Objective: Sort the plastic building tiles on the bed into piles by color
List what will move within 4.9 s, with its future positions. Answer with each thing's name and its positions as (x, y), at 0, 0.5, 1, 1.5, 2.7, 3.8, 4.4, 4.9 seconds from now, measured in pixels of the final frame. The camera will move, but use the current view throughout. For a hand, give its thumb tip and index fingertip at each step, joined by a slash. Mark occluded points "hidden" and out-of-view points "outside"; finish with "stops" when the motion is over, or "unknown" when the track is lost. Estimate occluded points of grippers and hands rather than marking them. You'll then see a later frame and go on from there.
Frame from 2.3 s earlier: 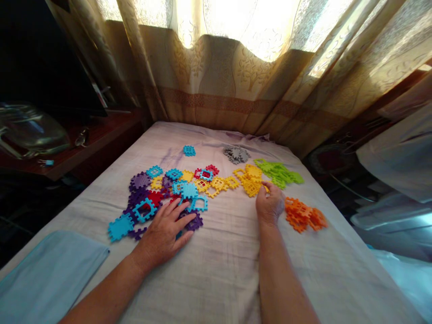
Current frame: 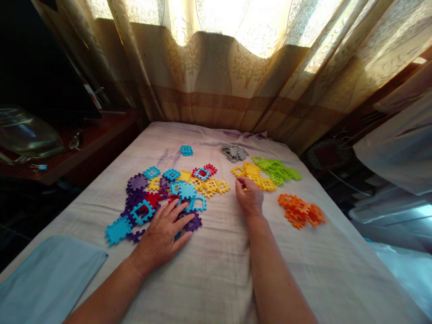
yellow lattice tile: (222, 187) (221, 187) (231, 180) (261, 184) hidden hidden hidden hidden
yellow open-frame tile: (209, 192) (209, 192) (209, 192) (209, 192) (209, 192) (209, 192) (213, 187) (248, 182)
right hand: (238, 182)/(237, 180) (222, 192)/(223, 186) (232, 185)/(234, 176) (255, 183)/(262, 178) (210, 191)/(213, 186) (221, 186)/(220, 182) (216, 191)/(215, 186) (247, 181)/(248, 177)

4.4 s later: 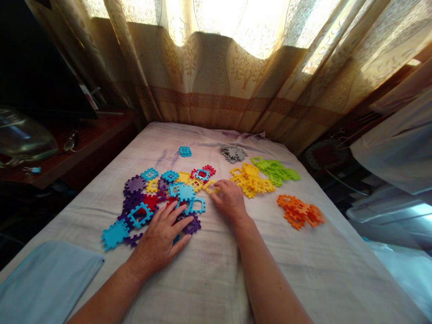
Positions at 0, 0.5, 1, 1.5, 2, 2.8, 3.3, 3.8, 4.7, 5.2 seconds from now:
yellow open-frame tile: (211, 189) (247, 183) hidden hidden hidden hidden hidden hidden hidden hidden
yellow window tile: (196, 184) (196, 184) (196, 184) (196, 184) (194, 185) (251, 182) (261, 190) stops
solid yellow tile: (184, 177) (184, 177) (184, 177) (184, 177) (184, 177) (184, 177) (184, 177) (181, 178) (252, 174) hidden
solid blue tile: hidden hidden (175, 240) (165, 266) stops
purple window tile: (192, 224) (192, 224) (194, 230) (187, 248) stops
left hand: (186, 235)/(193, 219) (187, 235)/(193, 219) (187, 237)/(191, 224) (182, 226)/(185, 210) (181, 226)/(185, 213) (181, 226)/(186, 212) (181, 226)/(185, 213) stops
right hand: (215, 192)/(214, 187) (246, 183)/(247, 178) (200, 197)/(191, 188) (200, 196)/(198, 186) (193, 190)/(198, 187) (251, 177)/(249, 179) (209, 178)/(206, 178) (183, 182)/(184, 180) (259, 172)/(256, 170) (184, 174)/(180, 169)

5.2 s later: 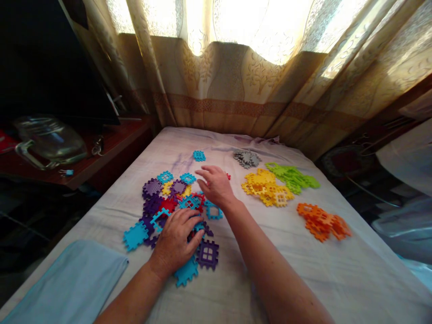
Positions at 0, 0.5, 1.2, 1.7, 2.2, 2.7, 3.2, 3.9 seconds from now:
solid yellow tile: (186, 192) (186, 192) (182, 192) (197, 182) (270, 179) hidden hidden hidden
blue lattice tile: (188, 178) (201, 173) (214, 173) stops
solid purple tile: (178, 186) (196, 183) hidden hidden (207, 183) stops
left hand: (200, 231)/(203, 220) (200, 231)/(203, 221) (200, 231)/(204, 221) (200, 231)/(204, 221) (199, 230)/(203, 221) (200, 231)/(204, 220) (149, 201)/(161, 199) (140, 194)/(146, 190)
right hand: (201, 179)/(197, 173) (198, 183)/(195, 183) (188, 192)/(188, 187) (203, 179)/(202, 177) (276, 176)/(276, 175) (256, 172)/(252, 169) (192, 185)/(187, 181) (172, 192)/(174, 188)

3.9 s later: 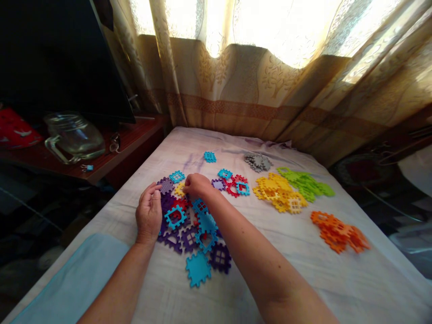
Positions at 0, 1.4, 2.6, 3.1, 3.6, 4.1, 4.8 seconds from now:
yellow lattice tile: (180, 190) (296, 207) hidden hidden hidden hidden hidden
light blue arch-frame tile: (225, 213) (225, 213) (255, 222) (273, 228) (281, 235) (281, 235) hidden
solid blue tile: (198, 268) (198, 268) (203, 265) (202, 257) (202, 255) (221, 247) (277, 229)
blue square-frame tile: (175, 217) (175, 217) (184, 218) (186, 215) stops
left hand: (156, 191)/(161, 188) (175, 189)/(177, 185) (208, 259)/(206, 228) (206, 252)/(204, 226) (207, 254)/(200, 229) (207, 259)/(201, 227) (200, 251)/(202, 230)
right hand: (184, 191)/(185, 187) (287, 203)/(283, 199) (258, 229)/(260, 217) (275, 234)/(276, 225) (231, 253)/(222, 242) (230, 244)/(225, 240) (272, 223)/(269, 217)

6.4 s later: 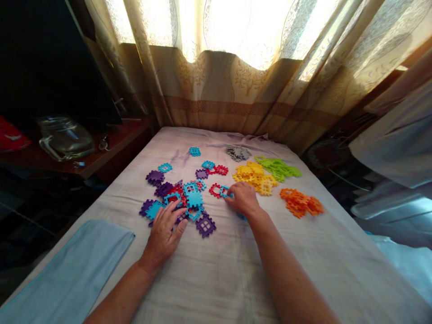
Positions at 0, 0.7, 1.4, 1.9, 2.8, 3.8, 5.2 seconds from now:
blue open-frame tile: (226, 192) (249, 201) (249, 203) (249, 203) hidden hidden hidden
solid light blue tile: (194, 199) (194, 199) (194, 200) (194, 200) (253, 203) (255, 205) hidden
left hand: (183, 221)/(186, 211) (183, 222)/(186, 211) (185, 221)/(187, 214) (184, 222)/(187, 214) (184, 223)/(187, 215) (181, 220)/(185, 213) (150, 205)/(148, 195)
right hand: (227, 197)/(227, 196) (253, 205)/(252, 205) (196, 208)/(193, 192) (194, 208)/(192, 195) (257, 207)/(255, 195) (197, 214)/(195, 202) (235, 205)/(232, 195)

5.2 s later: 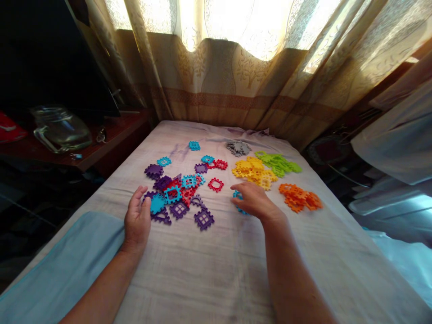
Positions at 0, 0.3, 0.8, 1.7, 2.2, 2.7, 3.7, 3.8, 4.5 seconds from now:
blue square-frame tile: (173, 194) (173, 194) (187, 189) (235, 184) (241, 197) (241, 197) hidden hidden hidden
solid blue tile: (157, 203) (165, 200) (181, 206) (181, 206) (181, 206) (182, 207) (236, 196) (242, 201) hidden
left hand: (148, 198)/(147, 188) (159, 201)/(160, 192) (167, 204)/(170, 196) (167, 204)/(170, 197) (167, 204)/(170, 197) (166, 203)/(169, 197) (168, 204)/(171, 197) (168, 204)/(171, 197) (195, 237)/(203, 223)
right hand: (234, 199)/(231, 190) (213, 199)/(209, 190) (190, 205)/(190, 192) (235, 191)/(233, 189) (256, 201)/(251, 200) (194, 210)/(189, 201) (237, 192)/(233, 195) (247, 196)/(243, 200) (218, 186)/(214, 181)

